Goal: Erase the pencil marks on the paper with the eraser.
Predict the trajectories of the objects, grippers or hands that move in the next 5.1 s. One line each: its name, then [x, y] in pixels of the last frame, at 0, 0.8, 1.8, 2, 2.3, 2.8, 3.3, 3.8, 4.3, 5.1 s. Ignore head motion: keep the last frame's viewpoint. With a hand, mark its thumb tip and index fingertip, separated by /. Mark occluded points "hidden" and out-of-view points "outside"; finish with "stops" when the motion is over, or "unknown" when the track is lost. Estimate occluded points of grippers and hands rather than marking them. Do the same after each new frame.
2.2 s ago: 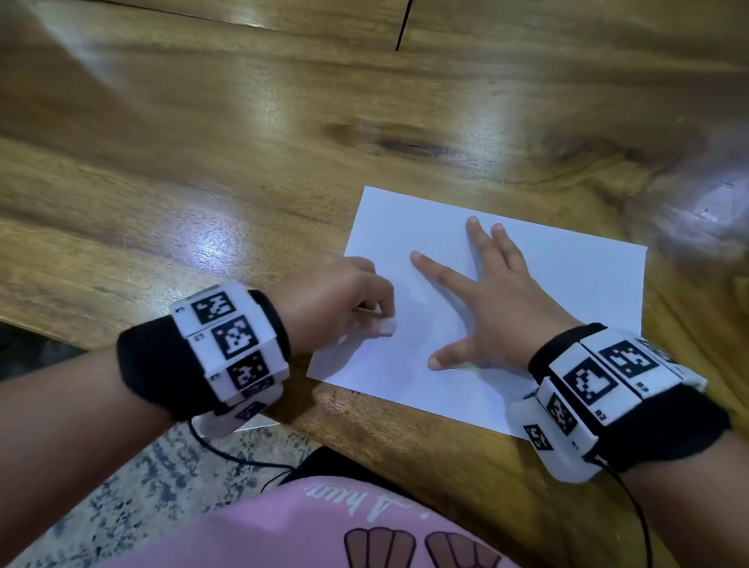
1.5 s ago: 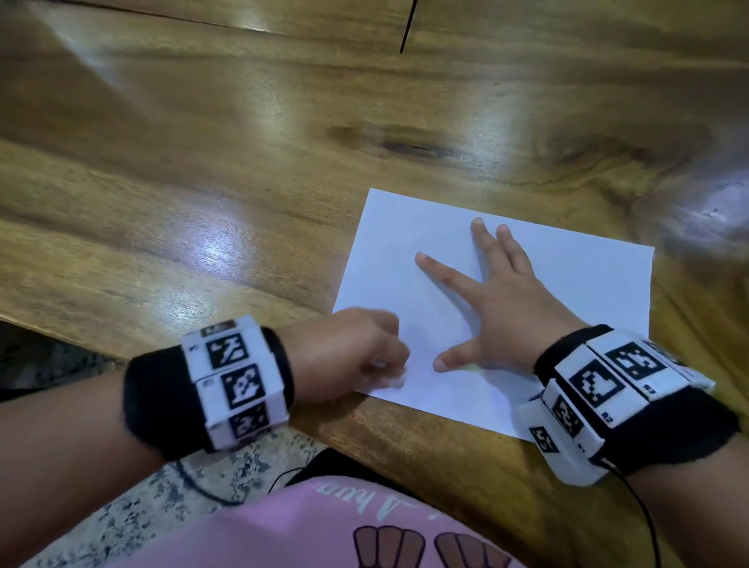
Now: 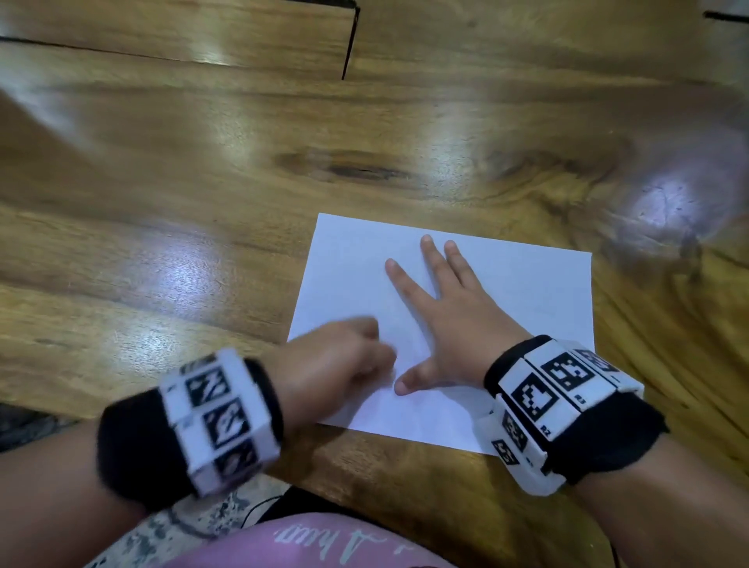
small white eraser: [387, 377] [370, 373] [407, 260] [390, 316] [412, 287] [401, 329] [386, 346] [373, 371] [385, 392] [397, 313]
white sheet of paper: [442, 331] [443, 336] [409, 355] stops
left hand: [386, 369]/[370, 376] [368, 361]/[370, 372] [413, 257]/[408, 248] [395, 313]/[387, 313] [413, 283]/[409, 281] [405, 328]/[399, 324] [389, 335]/[382, 337] [372, 361]/[366, 361] [394, 387]/[388, 393] [399, 313]/[401, 309]
right hand: [390, 391]/[389, 256] [455, 352]/[479, 230] [405, 369]/[429, 251] [404, 368]/[428, 251] [405, 369]/[432, 252] [405, 370]/[431, 254] [406, 371]/[426, 254] [407, 374]/[428, 253] [406, 383]/[432, 255] [405, 386]/[432, 256]

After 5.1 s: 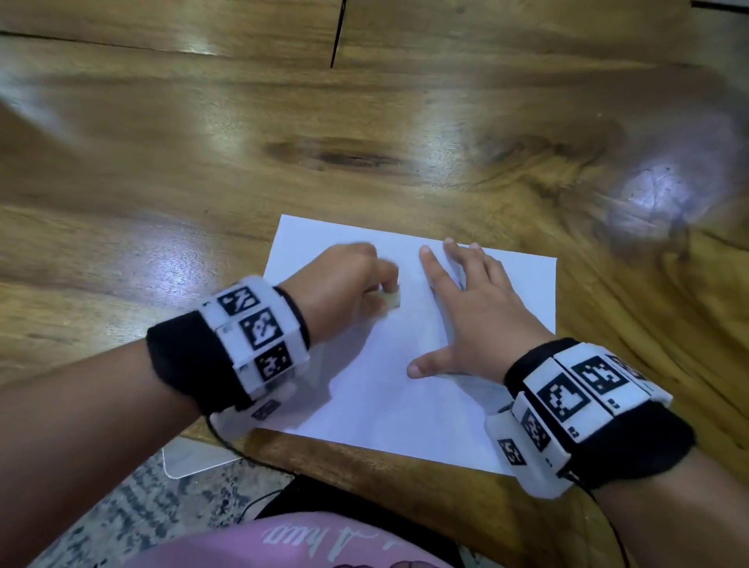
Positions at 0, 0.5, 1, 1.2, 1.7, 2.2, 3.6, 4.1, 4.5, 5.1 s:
small white eraser: [391, 299] [401, 327] [386, 339] [407, 321] [396, 358] [349, 402] [386, 423] [370, 409] [386, 416] [345, 411]
left hand: [393, 298]/[396, 294] [403, 319]/[400, 325] [394, 335]/[397, 328] [410, 322]/[407, 320] [398, 354]/[388, 359] [347, 395]/[329, 396] [380, 417]/[377, 423] [372, 390]/[372, 390] [384, 407]/[374, 418] [357, 393]/[349, 403]
right hand: [401, 370]/[425, 241] [400, 371]/[425, 241] [417, 408]/[418, 256] stops

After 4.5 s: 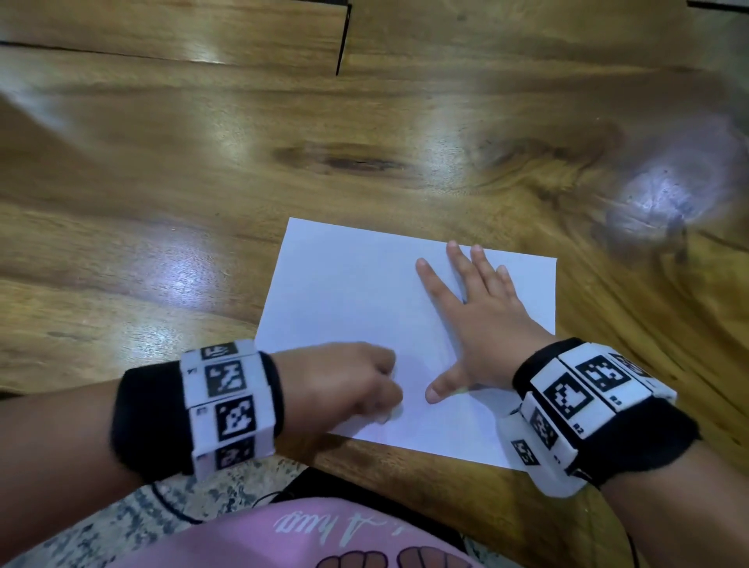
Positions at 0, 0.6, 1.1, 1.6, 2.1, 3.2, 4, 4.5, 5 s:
small white eraser: [391, 411] [352, 406] [361, 386] [430, 244] [434, 262] [421, 319] [445, 255] [444, 270] [418, 358]
left hand: [389, 402]/[379, 413] [363, 389]/[356, 397] [361, 371]/[354, 382] [434, 236]/[434, 226] [440, 257]/[440, 252] [427, 316]/[411, 324] [451, 248]/[449, 241] [455, 262]/[449, 252] [422, 351]/[416, 353]
right hand: [419, 403]/[421, 257] [420, 402]/[420, 257] [427, 385]/[451, 245] [434, 357]/[454, 239] [432, 354]/[456, 238] [431, 357]/[455, 239] [432, 357]/[456, 240] [433, 357]/[456, 242] [440, 361]/[460, 245]

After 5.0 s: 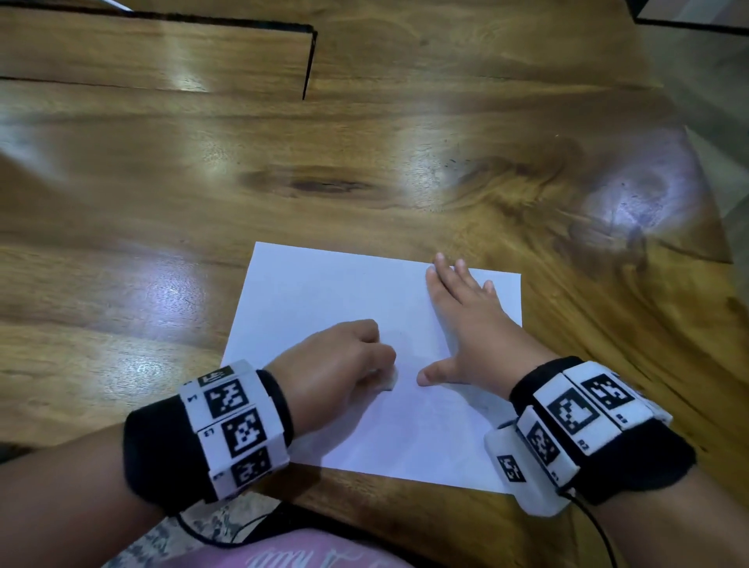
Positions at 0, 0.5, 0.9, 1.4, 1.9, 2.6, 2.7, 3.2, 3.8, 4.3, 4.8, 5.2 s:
small white eraser: [386, 381] [403, 326] [416, 297] [411, 320] [384, 320] [385, 422] [385, 417] [390, 419] [386, 433] [407, 432] [381, 437] [401, 419]
left hand: [390, 373]/[385, 375] [408, 314]/[405, 314] [425, 289]/[421, 281] [419, 314]/[413, 307] [393, 315]/[384, 311] [384, 416]/[378, 427] [383, 408]/[379, 420] [384, 409]/[380, 420] [386, 423]/[384, 435] [396, 412]/[390, 420] [374, 413]/[369, 408] [397, 416]/[379, 418]
right hand: [410, 382]/[427, 263] [411, 385]/[434, 264] [411, 398]/[435, 267] [409, 395]/[435, 265] [409, 394]/[435, 266] [409, 394]/[436, 266] [408, 394]/[436, 266] [408, 395]/[436, 266] [414, 393]/[438, 277] [421, 424]/[438, 282] stops

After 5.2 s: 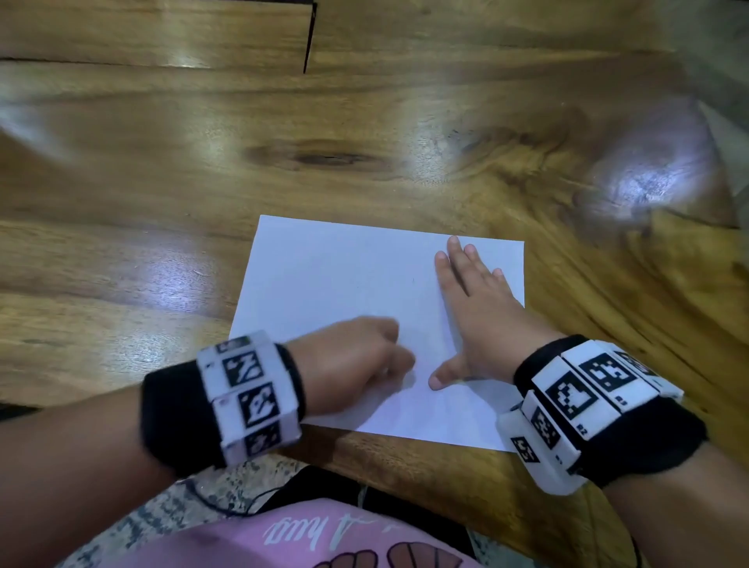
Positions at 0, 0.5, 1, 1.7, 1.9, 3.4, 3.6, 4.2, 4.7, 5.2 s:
small white eraser: [405, 381] [399, 321] [399, 314] [401, 388] [430, 320] [426, 299] [441, 248] [427, 300] [443, 292] [452, 261]
left hand: [401, 378]/[383, 380] [403, 321]/[398, 324] [396, 310]/[391, 315] [404, 370]/[402, 375] [424, 314]/[423, 318] [430, 293]/[429, 291] [445, 242]/[445, 236] [430, 288]/[434, 283] [444, 282]/[445, 280] [451, 258]/[452, 255]
right hand: [423, 388]/[441, 251] [422, 389]/[441, 251] [421, 389]/[440, 250] [421, 388]/[441, 250] [420, 388]/[440, 247] [429, 348]/[450, 236] [429, 348]/[450, 236] [437, 352]/[469, 240] stops

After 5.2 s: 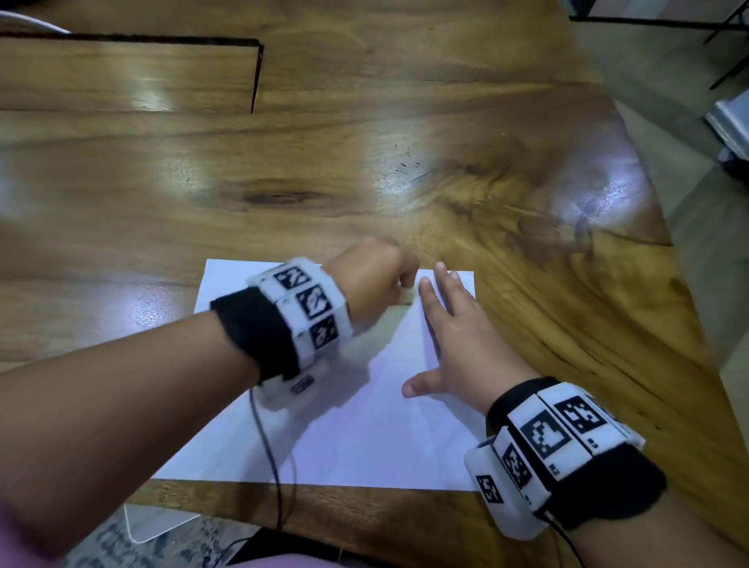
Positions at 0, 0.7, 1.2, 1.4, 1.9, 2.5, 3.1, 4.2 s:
small white eraser: [405, 295] [393, 318] [405, 348] [413, 282] [424, 298] [386, 281] [406, 331] [358, 376]
left hand: [403, 293]/[405, 289] [397, 313]/[395, 307] [404, 334]/[403, 332] [418, 276]/[412, 272] [428, 291]/[425, 289] [396, 276]/[389, 271] [411, 328]/[409, 320] [363, 366]/[366, 367]
right hand: [394, 389]/[422, 271] [396, 385]/[443, 276] [397, 384]/[444, 276] [395, 384]/[444, 276] [397, 384]/[444, 276] [396, 388]/[435, 276] [400, 408]/[438, 277] [400, 414]/[438, 280]

